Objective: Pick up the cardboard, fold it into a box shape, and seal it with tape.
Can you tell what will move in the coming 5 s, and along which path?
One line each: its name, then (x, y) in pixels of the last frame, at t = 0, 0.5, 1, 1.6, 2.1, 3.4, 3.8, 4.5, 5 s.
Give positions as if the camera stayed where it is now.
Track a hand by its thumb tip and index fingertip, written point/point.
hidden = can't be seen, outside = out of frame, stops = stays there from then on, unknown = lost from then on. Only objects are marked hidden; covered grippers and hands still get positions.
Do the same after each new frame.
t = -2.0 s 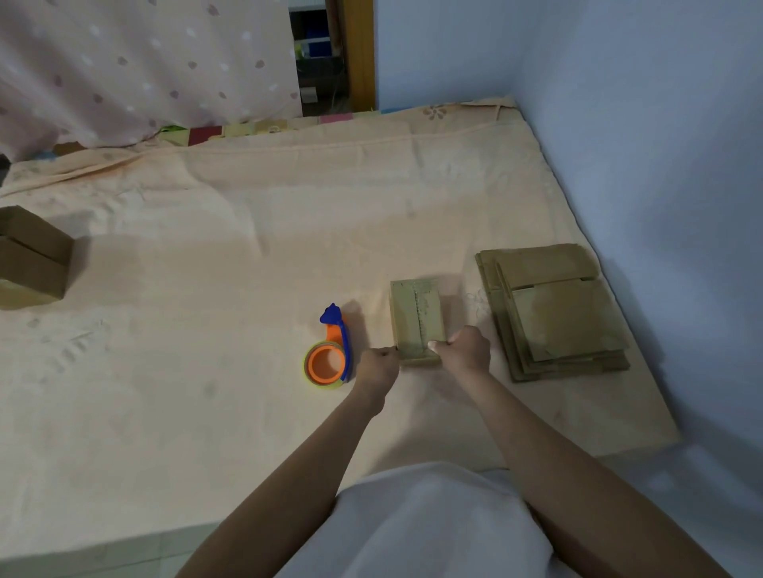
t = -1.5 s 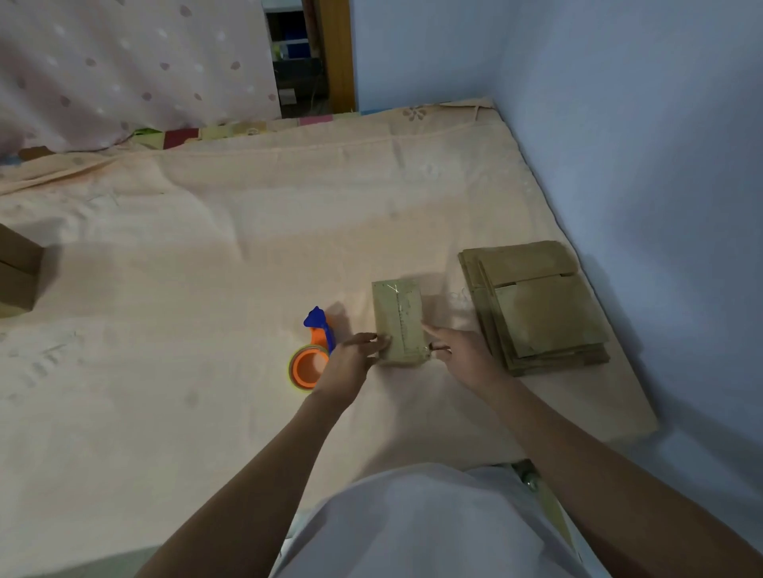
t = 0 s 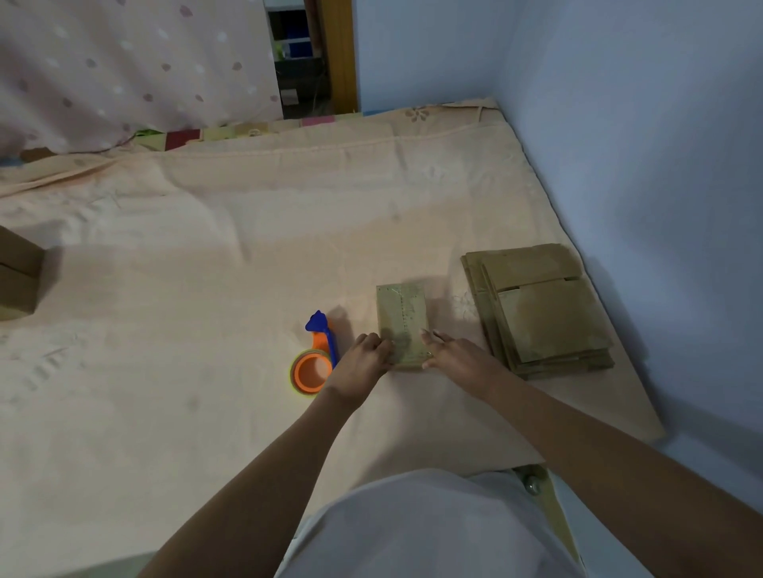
small taped cardboard box: (403, 325) (403, 325) (404, 326) (404, 324) (402, 321) (408, 323) (406, 291) (405, 354) (405, 347)
left hand: (389, 365)/(387, 348) (383, 351)/(388, 344) (384, 359)/(374, 348) (384, 354)/(381, 351) (379, 353)/(387, 326) (379, 331)/(377, 308) (367, 279)/(387, 279) (405, 349)/(381, 343) (369, 359)/(381, 351)
right hand: (431, 359)/(421, 328) (427, 359)/(423, 330) (431, 357)/(432, 368) (430, 362)/(432, 362) (439, 354)/(429, 317) (438, 329)/(438, 309) (446, 279)/(429, 283) (411, 332)/(419, 343) (445, 342)/(436, 349)

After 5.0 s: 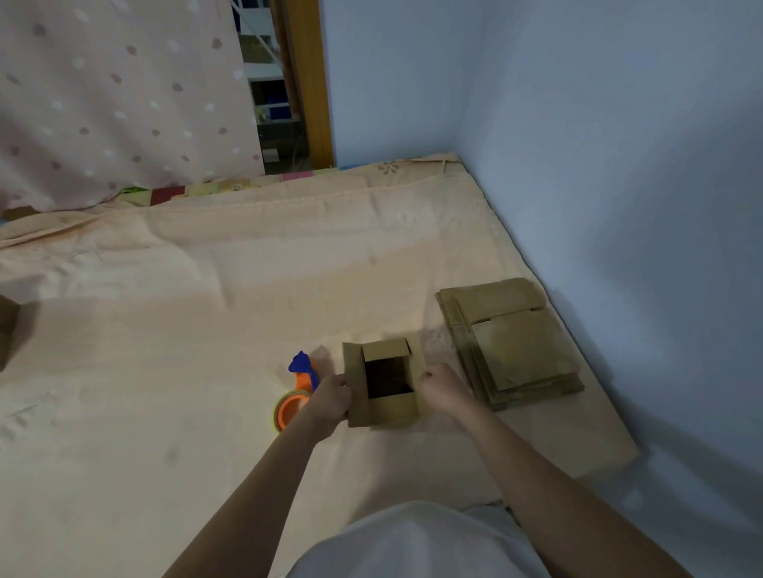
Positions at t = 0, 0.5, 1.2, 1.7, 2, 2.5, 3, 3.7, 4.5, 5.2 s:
small taped cardboard box: (386, 381) (388, 384) (400, 370) (402, 370) (402, 371) (397, 361) (381, 374) (238, 490) outside outside
left hand: (352, 396)/(364, 387) (360, 362)/(345, 353) (374, 370)/(358, 360) (355, 368)/(361, 373) (364, 349)/(364, 354) (363, 347)/(358, 342) (326, 364)/(333, 368) (152, 512)/(171, 490) outside outside
right hand: (424, 374)/(417, 382) (404, 352)/(404, 361) (418, 375)/(428, 375) (442, 366)/(447, 368) (442, 347)/(439, 359) (432, 339)/(428, 351) (413, 328)/(407, 343) (272, 426)/(285, 436) outside outside

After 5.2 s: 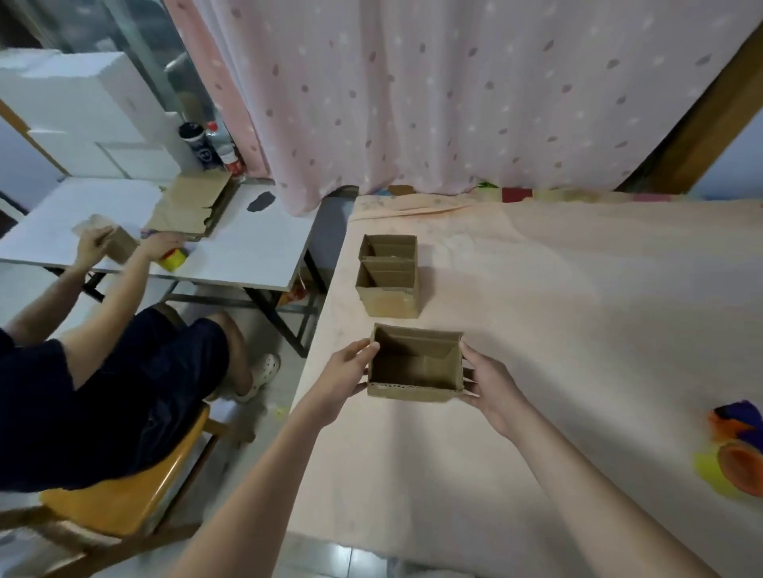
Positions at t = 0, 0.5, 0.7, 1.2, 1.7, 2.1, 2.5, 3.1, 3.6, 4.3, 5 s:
small taped cardboard box: (415, 362) (390, 331) (389, 326) (391, 325) (390, 322) (386, 318) stops
left hand: (375, 342)/(373, 339) (351, 303)/(353, 304) (348, 301)/(352, 301) (351, 297)/(353, 298) (354, 294)/(355, 295) (355, 280)/(355, 272) (445, 301)/(445, 292) (672, 388)/(651, 364) outside outside outside
right hand: (458, 343)/(444, 353) (419, 301)/(414, 312) (414, 299)/(410, 307) (411, 297)/(410, 310) (408, 294)/(406, 308) (409, 280)/(424, 273) (460, 310)/(487, 308) (728, 406)/(753, 410) outside outside outside

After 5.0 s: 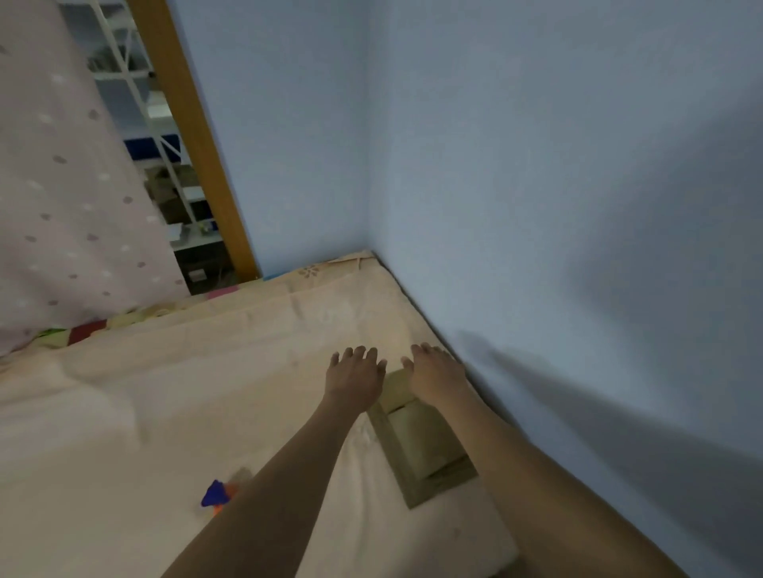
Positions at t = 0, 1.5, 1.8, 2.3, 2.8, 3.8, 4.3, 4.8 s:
foldable brown cardboard box: (421, 429) (421, 403) (405, 396) (341, 457) (307, 495) (296, 511) (296, 520) (296, 519)
left hand: (381, 360)/(373, 350) (392, 409)/(391, 417) (378, 417)/(378, 428) (300, 441)/(291, 411) (257, 499)/(255, 491) (246, 505)/(265, 493) (250, 510)/(271, 499) (254, 511)/(265, 490)
right hand: (404, 355)/(414, 351) (440, 374)/(447, 371) (416, 365)/(418, 358) (344, 426)/(343, 421) (360, 484)/(365, 479) (349, 473)/(337, 476) (338, 481)/(334, 469) (319, 517)/(327, 474)

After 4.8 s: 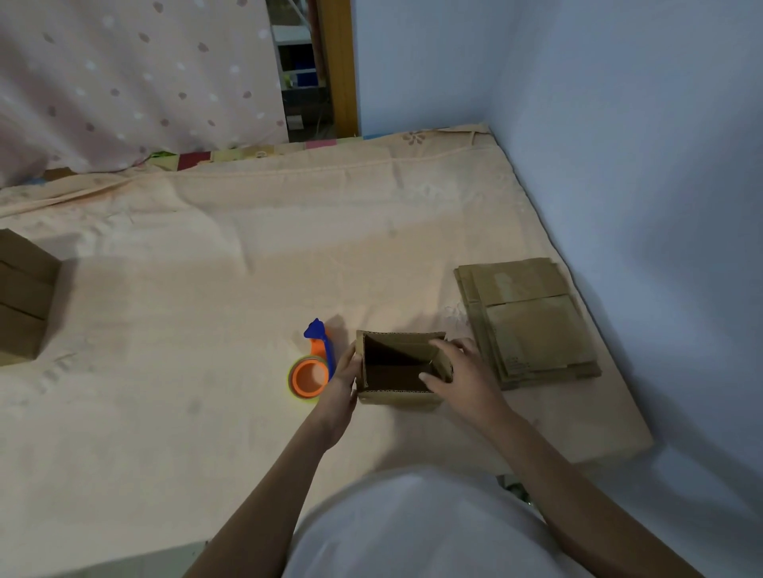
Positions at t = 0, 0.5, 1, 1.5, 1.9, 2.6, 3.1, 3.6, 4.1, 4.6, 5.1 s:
foldable brown cardboard box: (402, 368) (402, 366) (403, 366) (402, 370) (400, 369) (398, 325) (414, 302) (415, 357) (395, 367) (391, 375) (391, 374)
left hand: (364, 351)/(373, 337) (367, 362)/(367, 344) (367, 361)/(363, 347) (374, 359)/(365, 351) (372, 355)/(369, 343) (367, 333)/(360, 304) (399, 335)/(367, 297) (388, 388)/(375, 328) (347, 387)/(358, 355) (351, 357)/(360, 369) (349, 368)/(357, 369)
right hand: (423, 373)/(432, 339) (432, 364)/(446, 336) (438, 348)/(440, 328) (432, 350)/(434, 346) (427, 365)/(442, 348) (458, 303)/(446, 317) (441, 316)/(433, 322) (429, 385)/(434, 357) (423, 355)/(428, 349) (429, 369)/(422, 351) (429, 359)/(422, 362)

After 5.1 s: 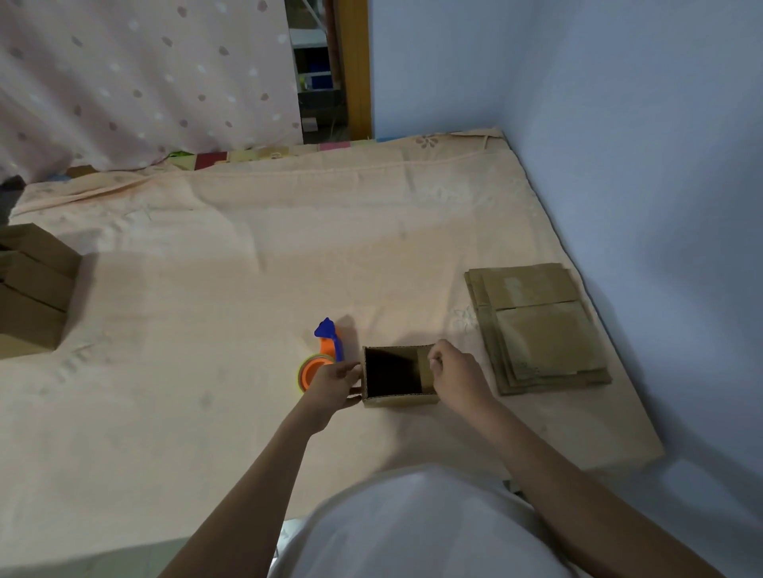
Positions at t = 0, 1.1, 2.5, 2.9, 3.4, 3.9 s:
orange and blue tape dispenser: (321, 359) (321, 359) (321, 333) (385, 334) (392, 355) (372, 361)
left hand: (359, 367)/(366, 369) (374, 371)/(361, 369) (325, 350)/(308, 338) (372, 356)/(358, 326) (372, 378)/(374, 344) (353, 389)/(354, 357)
right hand: (438, 360)/(431, 363) (427, 393)/(425, 374) (400, 389)/(398, 351) (400, 390)/(398, 353) (415, 395)/(402, 355) (416, 397)/(404, 357)

